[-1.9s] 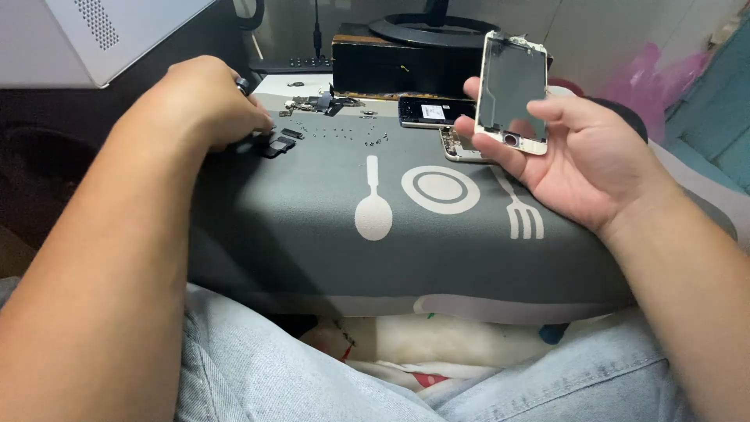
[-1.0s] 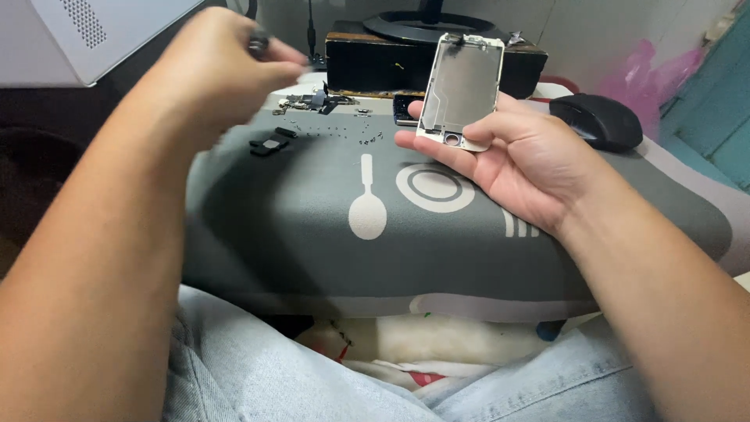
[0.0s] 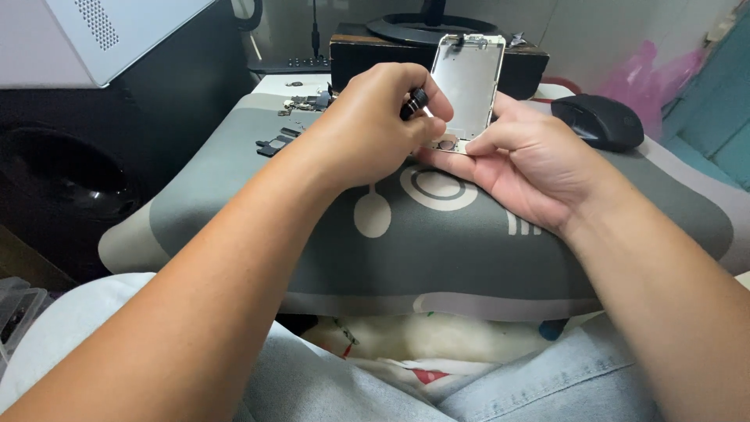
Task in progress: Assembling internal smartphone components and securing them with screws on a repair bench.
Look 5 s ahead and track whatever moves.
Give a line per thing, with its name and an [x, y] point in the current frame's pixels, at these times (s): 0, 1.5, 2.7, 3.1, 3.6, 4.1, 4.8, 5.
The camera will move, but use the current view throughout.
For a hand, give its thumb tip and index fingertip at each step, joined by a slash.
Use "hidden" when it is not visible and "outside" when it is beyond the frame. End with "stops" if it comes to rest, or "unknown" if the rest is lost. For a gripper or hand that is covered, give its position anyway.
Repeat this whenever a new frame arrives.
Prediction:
black precision screwdriver: [411, 105] [411, 103] [415, 103] [419, 103] [334, 5] [329, 93] [283, 43] [259, 45]
left hand: [437, 121]/[443, 124] [441, 142]/[444, 133] [427, 140]/[444, 134] [436, 140]/[446, 134] outside/[407, 7] [364, 31]/[348, 110] [301, 47]/[270, 32] [262, 34]/[235, 31]
right hand: [465, 156]/[435, 80] [469, 133]/[461, 103] [481, 130]/[448, 94] [469, 138]/[452, 107] [461, 137]/[439, 96] [464, 135]/[445, 97] [464, 132]/[447, 102] [465, 132]/[449, 108]

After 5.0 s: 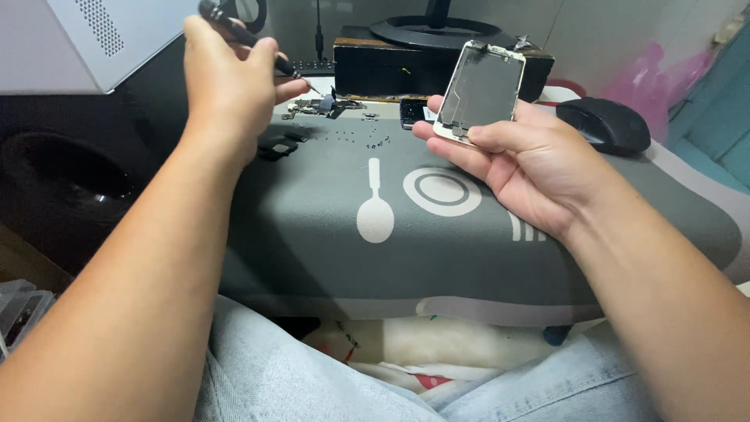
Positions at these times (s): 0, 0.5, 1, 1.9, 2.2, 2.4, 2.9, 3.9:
black precision screwdriver: [264, 49] [248, 49] [255, 64] [273, 74] [315, 94] [319, 96] [324, 97] [418, 53]
left hand: [266, 39]/[239, 36] [262, 58]/[223, 34] [265, 81]/[228, 22] [292, 74]/[249, 32] [332, 94]/[286, 45] [340, 103]/[293, 48] [340, 103]/[302, 42] [433, 57]/[402, 31]
right hand: [469, 138]/[454, 113] [471, 137]/[486, 124] [472, 137]/[459, 114] [472, 136]/[463, 117] [470, 136]/[456, 109] [469, 136]/[457, 109] [469, 137]/[453, 106] [465, 137]/[499, 122]

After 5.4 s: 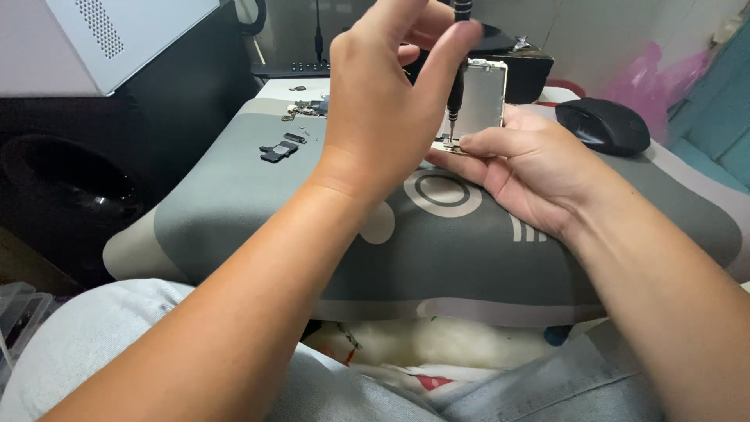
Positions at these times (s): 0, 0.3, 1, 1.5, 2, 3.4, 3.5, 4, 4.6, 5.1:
white-framed phone screen assembly: [475, 105] [475, 106] [471, 104] [470, 103] [458, 114] [461, 106] [461, 106] [464, 110] [486, 104] [487, 106]
black precision screwdriver: [457, 73] [457, 74] [308, 49] [280, 71] [284, 53] [390, 73] [390, 73] [389, 69] [444, 71] [452, 80]
metal home button bracket: [454, 145] [454, 146] [457, 141] [459, 144] [476, 152] hidden hidden hidden [482, 148] [483, 140]
left hand: [468, 24]/[460, 39] [467, 37]/[459, 42] [305, 14]/[287, 33] [272, 54]/[262, 20] [278, 38]/[262, 6] [382, 41]/[361, 23] [383, 41]/[359, 23] [382, 35]/[359, 19] [446, 31]/[410, 41] [458, 41]/[422, 44]
right hand: [459, 139]/[498, 124] [456, 142]/[454, 115] [469, 144]/[472, 132] [473, 152]/[506, 134] [465, 123]/[462, 84] [445, 121]/[453, 122] [445, 121]/[454, 120] [443, 125]/[472, 81] [507, 86]/[446, 85] [501, 91]/[446, 84]

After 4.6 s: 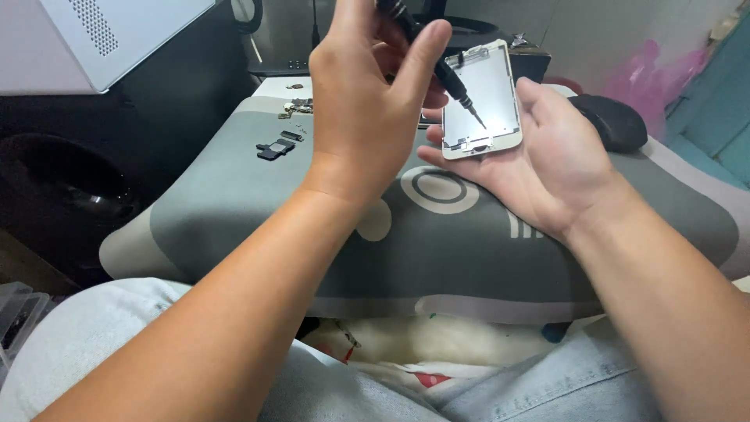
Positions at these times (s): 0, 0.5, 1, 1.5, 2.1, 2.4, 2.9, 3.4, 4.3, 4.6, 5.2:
white-framed phone screen assembly: [482, 100] [483, 103] [484, 106] [487, 96] [491, 90] [487, 91] [487, 93] [487, 93] [444, 77] [381, 54] outside
black precision screwdriver: [439, 66] [447, 75] [451, 77] [422, 96] [424, 100] [419, 98] [419, 102] [417, 97] [354, 132] [312, 148] [359, 68]
left hand: [440, 26]/[405, 35] [452, 36]/[417, 39] [456, 50]/[426, 46] [416, 63]/[440, 70] [430, 75]/[444, 72] [429, 96]/[448, 61] [433, 58]/[428, 80] [412, 86]/[449, 38] [415, 106]/[401, 120] [370, 82]/[352, 97] [422, 65]/[404, 84]
right hand: [503, 82]/[442, 81] [497, 86]/[442, 80] [494, 91]/[439, 81] [510, 74]/[451, 87] [507, 73]/[465, 87] [507, 72]/[470, 91] [504, 73]/[460, 93] [503, 74]/[460, 95] [475, 91]/[453, 86] [469, 88]/[456, 81] [440, 30]/[460, 26]

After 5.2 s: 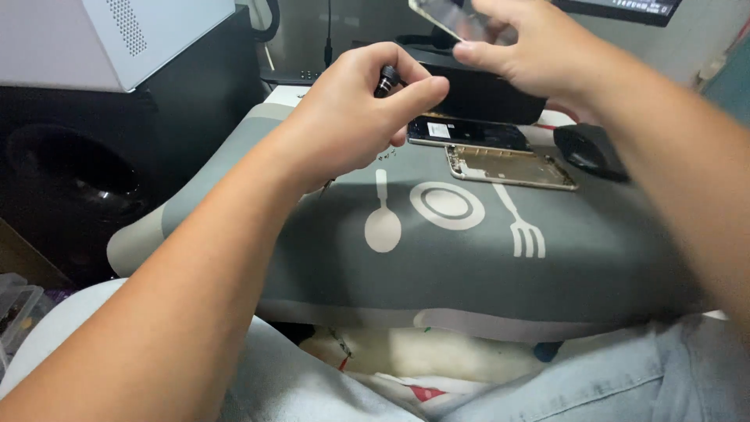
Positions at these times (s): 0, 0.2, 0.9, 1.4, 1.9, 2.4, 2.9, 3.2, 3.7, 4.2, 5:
white-framed phone screen assembly: [451, 16] [453, 49] [465, 59] stops
black precision screwdriver: [384, 86] [388, 86] [388, 90] [299, 92] [291, 98] [281, 101] [270, 91] [273, 91] [278, 90] [300, 51] [354, 63]
gold phone rear housing: [510, 168] [510, 168] [510, 168] [488, 179] [481, 185] stops
tiny metal bracket: hidden hidden hidden [376, 127] [376, 127] [376, 127] [376, 127] [373, 127] [371, 127] [384, 115] [417, 83]
left hand: [445, 88]/[426, 103] [438, 90]/[429, 101] [404, 39]/[414, 90] outside/[302, 34] outside/[300, 36] outside/[299, 38] [270, 21]/[301, 46] [276, 23]/[305, 48] [284, 24]/[311, 51] [335, 37]/[337, 60] [406, 87]/[402, 88]
right hand: [456, 54]/[475, 52] [465, 66]/[446, 35] [503, 59]/[527, 25] [463, 195]/[455, 196] [485, 154]/[474, 143] [443, 180]/[439, 152] [388, 126]/[387, 129] [381, 131]/[387, 133] [381, 133]/[381, 131] [388, 89]/[382, 98] [464, 184]/[458, 153]

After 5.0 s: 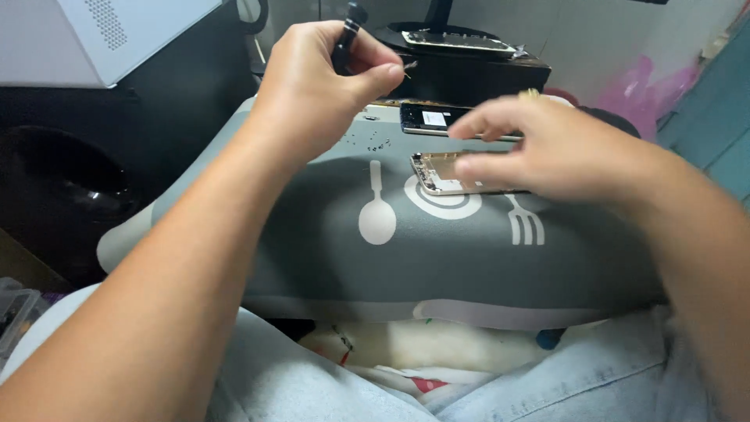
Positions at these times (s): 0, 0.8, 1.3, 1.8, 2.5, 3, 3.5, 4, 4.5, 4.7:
black precision screwdriver: [345, 49] [424, 126] [442, 141] [443, 132] [297, 80] [335, 69] [315, 30] [282, 44] [305, 53] [313, 60]
gold phone rear housing: [478, 172] [498, 154] [500, 155] [499, 154] [489, 151] [488, 152] [489, 151] [476, 148] stops
left hand: [400, 73]/[395, 74] [438, 169]/[439, 170] [445, 173]/[452, 181] [448, 163]/[455, 164] outside/[298, 25] outside/[349, 17] outside/[304, 1] [297, 50]/[281, 24] [332, 76]/[282, 14] [335, 79]/[299, 25]
right hand: [461, 172]/[455, 141] [485, 188]/[479, 111] [499, 188]/[490, 126] [495, 188]/[478, 165] [491, 182]/[470, 185] [490, 183]/[468, 183] [492, 185]/[467, 184] [480, 176]/[456, 181] stops

